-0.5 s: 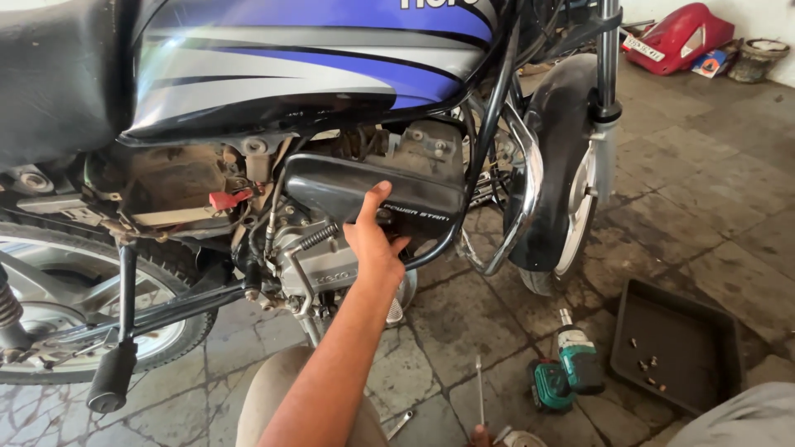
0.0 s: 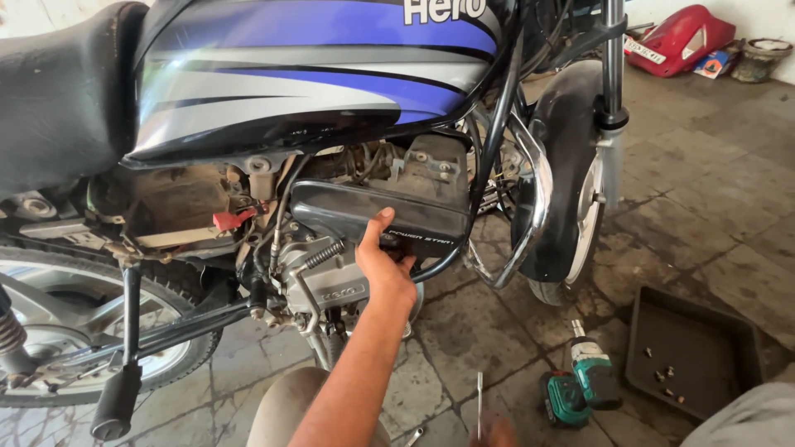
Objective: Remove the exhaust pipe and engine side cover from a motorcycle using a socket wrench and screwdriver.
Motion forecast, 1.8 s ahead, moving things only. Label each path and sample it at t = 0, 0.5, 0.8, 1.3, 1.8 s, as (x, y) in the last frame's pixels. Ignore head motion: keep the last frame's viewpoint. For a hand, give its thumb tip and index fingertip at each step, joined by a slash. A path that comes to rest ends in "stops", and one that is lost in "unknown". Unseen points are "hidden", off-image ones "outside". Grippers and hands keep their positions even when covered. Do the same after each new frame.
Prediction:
small dark bolt: (445, 166) (445, 166) (437, 164) (463, 165) (495, 165)
left hand: (387, 214)/(389, 218) (391, 214)/(383, 218) (391, 212)/(380, 217) (400, 202)/(377, 206) (395, 208)/(377, 206)
right hand: (482, 431)/(484, 423) (440, 184)/(458, 145) (434, 176)/(449, 163) (449, 172)/(466, 171) (483, 176)/(485, 167)

